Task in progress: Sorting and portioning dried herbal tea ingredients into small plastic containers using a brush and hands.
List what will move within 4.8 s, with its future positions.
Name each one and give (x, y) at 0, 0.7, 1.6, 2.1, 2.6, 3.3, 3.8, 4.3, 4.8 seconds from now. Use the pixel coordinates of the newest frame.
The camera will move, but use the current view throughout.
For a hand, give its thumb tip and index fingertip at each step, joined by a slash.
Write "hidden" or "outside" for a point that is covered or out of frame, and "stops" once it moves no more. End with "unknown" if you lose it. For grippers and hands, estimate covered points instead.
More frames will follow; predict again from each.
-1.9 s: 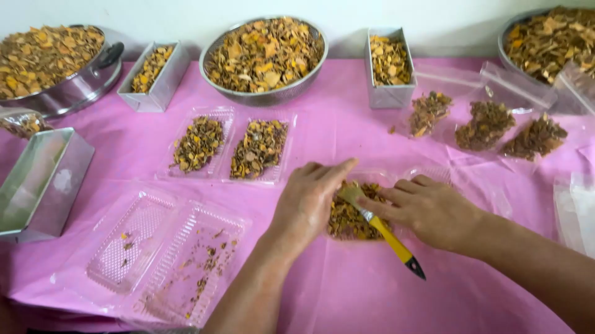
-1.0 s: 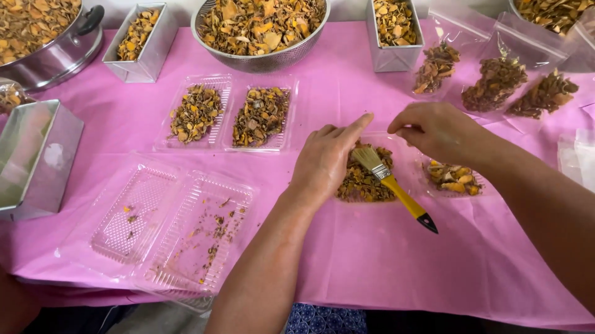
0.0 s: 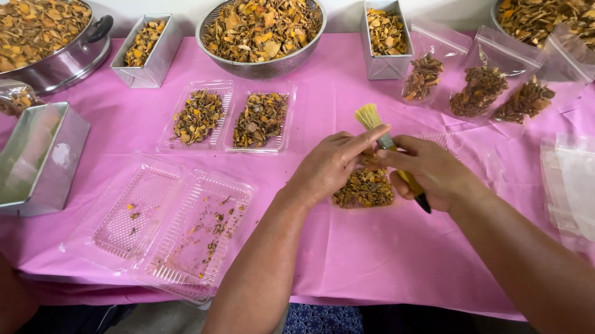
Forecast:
yellow-handled paintbrush: (396, 160) (402, 156) (398, 174) (417, 166) (437, 150) (428, 119) (519, 174) (542, 188) (485, 191)
long orange-brown dried herb piece: hidden hidden (372, 146) (369, 146) (381, 148) (380, 144) (410, 132) hidden hidden
left hand: (359, 158)/(387, 123) (363, 158)/(375, 142) (356, 147)/(365, 144) (361, 150)/(368, 149) (370, 149)/(374, 144) (378, 148)/(379, 142) (408, 142)/(409, 137) (352, 180)/(359, 183) (345, 174)/(358, 174)
right hand: (379, 155)/(376, 151) (394, 169)/(394, 151) (414, 189)/(396, 156) (429, 179)/(421, 154) (428, 161)/(430, 126) (418, 128)/(412, 115) (512, 187)/(502, 198) (534, 190)/(518, 194) (482, 189)/(466, 136)

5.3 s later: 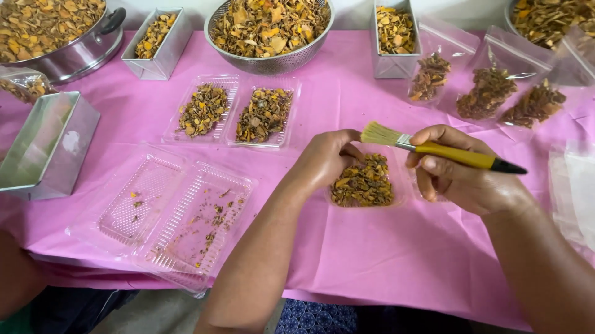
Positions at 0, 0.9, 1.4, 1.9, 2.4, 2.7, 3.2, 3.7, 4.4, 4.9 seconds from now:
yellow-handled paintbrush: (439, 150) (455, 159) (512, 127) (520, 124) (485, 138) (479, 142) (457, 158) (438, 169) (455, 162) (449, 171)
left hand: (354, 161)/(372, 142) (359, 153)/(356, 128) (389, 157)/(387, 132) (463, 157)/(476, 146) (351, 187)/(362, 184) (357, 188)/(356, 181) (355, 168)/(371, 141) (365, 161)/(366, 130) (374, 162)/(376, 134) (375, 157)/(373, 130)
right hand: (425, 164)/(417, 145) (434, 147)/(418, 143) (495, 112)/(482, 107) (504, 106)/(491, 103) (469, 125)/(457, 118) (461, 129)/(452, 123) (437, 150)/(422, 143) (415, 161)/(400, 161) (435, 147)/(419, 157) (422, 160)/(418, 159)

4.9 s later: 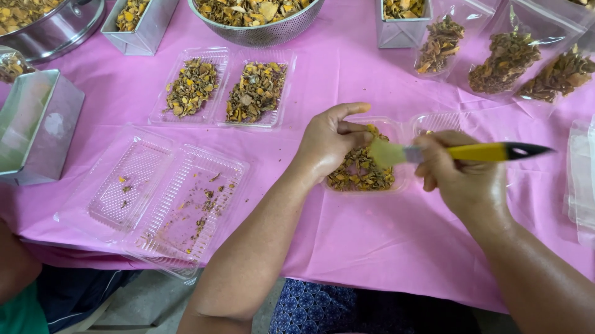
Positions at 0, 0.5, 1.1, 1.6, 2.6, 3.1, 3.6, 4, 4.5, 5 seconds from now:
yellow-handled paintbrush: (453, 153) (472, 146) (454, 153) (464, 150) (429, 126) (417, 140) (415, 139) (416, 136) (440, 135) (510, 104)
small dried herb slice: (372, 130) (376, 128) (373, 138) (374, 137) (389, 131) (386, 141) (386, 138) (385, 133) (367, 126) (373, 127)
left hand: (372, 138)/(371, 108) (378, 137)/(373, 113) (364, 144)/(374, 118) (364, 140)/(367, 104) (387, 135)/(395, 85) (385, 137)/(367, 119) (383, 132)/(373, 122) (376, 133)/(370, 120) (365, 130)/(357, 116) (376, 128)/(362, 113)
right hand: (424, 141)/(419, 140) (448, 125)/(434, 126) (422, 134)/(417, 139) (441, 130)/(428, 128) (397, 127)/(402, 107) (382, 134)/(389, 121) (383, 134)/(384, 118) (386, 133)/(384, 117) (409, 142)/(409, 151) (480, 92)/(471, 92)

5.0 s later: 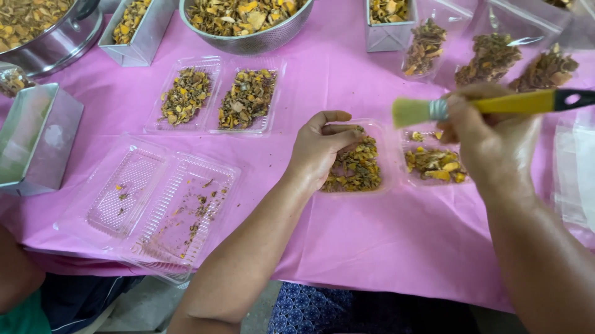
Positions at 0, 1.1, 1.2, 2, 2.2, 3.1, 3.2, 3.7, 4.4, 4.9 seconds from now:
yellow-handled paintbrush: (488, 106) (502, 90) (491, 93) (430, 135) (447, 129) (429, 142) (446, 133) (430, 133) (510, 93) (512, 91)
left hand: (362, 131)/(349, 117) (347, 167)/(353, 164) (344, 150)/(360, 149) (353, 131)/(353, 117) (350, 131)/(349, 114) (347, 129)/(347, 117) (347, 128)/(347, 114) (344, 129)/(348, 114) (442, 132)/(434, 140) (371, 143)/(388, 135)
right hand: (459, 95)/(451, 94) (472, 80)/(466, 86) (463, 86)/(458, 90) (402, 131)/(390, 133) (415, 122)/(405, 122) (402, 147)/(391, 149) (414, 127)/(400, 129) (401, 134)/(390, 134) (481, 81)/(473, 82) (486, 83)/(477, 84)

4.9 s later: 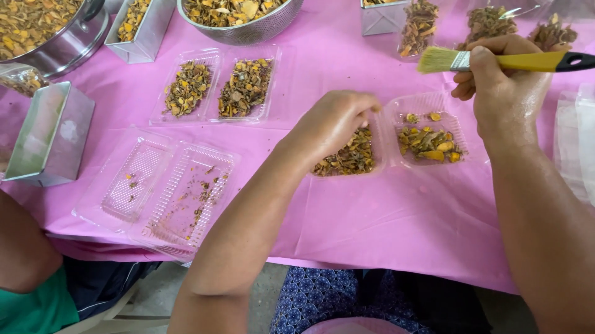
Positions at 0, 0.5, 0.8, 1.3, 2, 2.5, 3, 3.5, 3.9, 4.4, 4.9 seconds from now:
yellow-handled paintbrush: (506, 61) (482, 74) (425, 111) (415, 115) (413, 116) (473, 78) (511, 61) (526, 53) (497, 70) (466, 92) (414, 120)
small dried herb sliver: hidden hidden hidden hidden (353, 107) (363, 105) (378, 99) hidden hidden hidden hidden
left hand: (365, 122)/(381, 113) (349, 129)/(350, 139) (340, 113)/(339, 130) (341, 111)/(349, 93) (352, 108)/(350, 87) (358, 107)/(363, 68) (369, 102)/(379, 86) (426, 126)/(450, 121) (357, 125)/(359, 123) (345, 117)/(353, 119) (352, 109)/(356, 108)
right hand: (479, 54)/(471, 56) (459, 64)/(450, 65) (396, 110)/(394, 105) (386, 110)/(386, 94) (384, 110)/(387, 98) (445, 72)/(436, 82) (486, 52)/(479, 55) (500, 45)/(489, 49) (468, 57)/(460, 60) (435, 82)/(429, 78) (383, 114)/(382, 109)

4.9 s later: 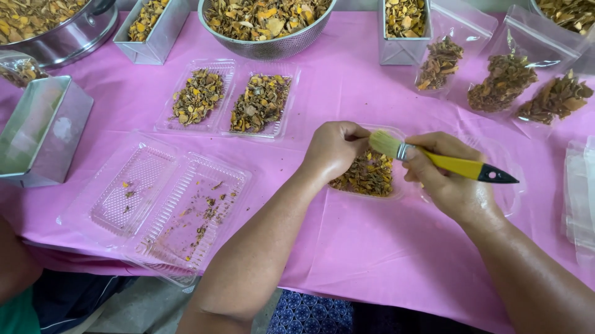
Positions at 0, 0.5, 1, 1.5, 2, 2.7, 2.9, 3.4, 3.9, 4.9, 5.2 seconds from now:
yellow-handled paintbrush: (439, 161) (456, 157) (465, 150) (509, 134) (476, 138) (508, 125) (545, 110) (547, 110) (513, 119) (448, 154) (474, 143)
thin yellow dried herb piece: hidden (377, 134) (381, 139) (389, 139) (388, 136) (388, 126) (418, 144) hidden hidden hidden hidden
left hand: (371, 141)/(374, 140) (380, 139)/(380, 134) (385, 137)/(383, 135) (384, 142)/(387, 137) (373, 136)/(386, 137) (384, 129)/(387, 124) (414, 145)/(416, 145) (398, 158)/(422, 156) (371, 172)/(362, 173) (368, 152)/(372, 143) (370, 141)/(373, 139)
right hand: (408, 152)/(406, 146) (425, 146)/(417, 143) (432, 138)/(427, 131) (481, 121)/(469, 115) (447, 133)/(435, 137) (480, 112)/(476, 113) (523, 97)/(522, 98) (522, 95)/(518, 96) (491, 106)/(483, 105) (420, 149)/(411, 151) (445, 133)/(435, 124)

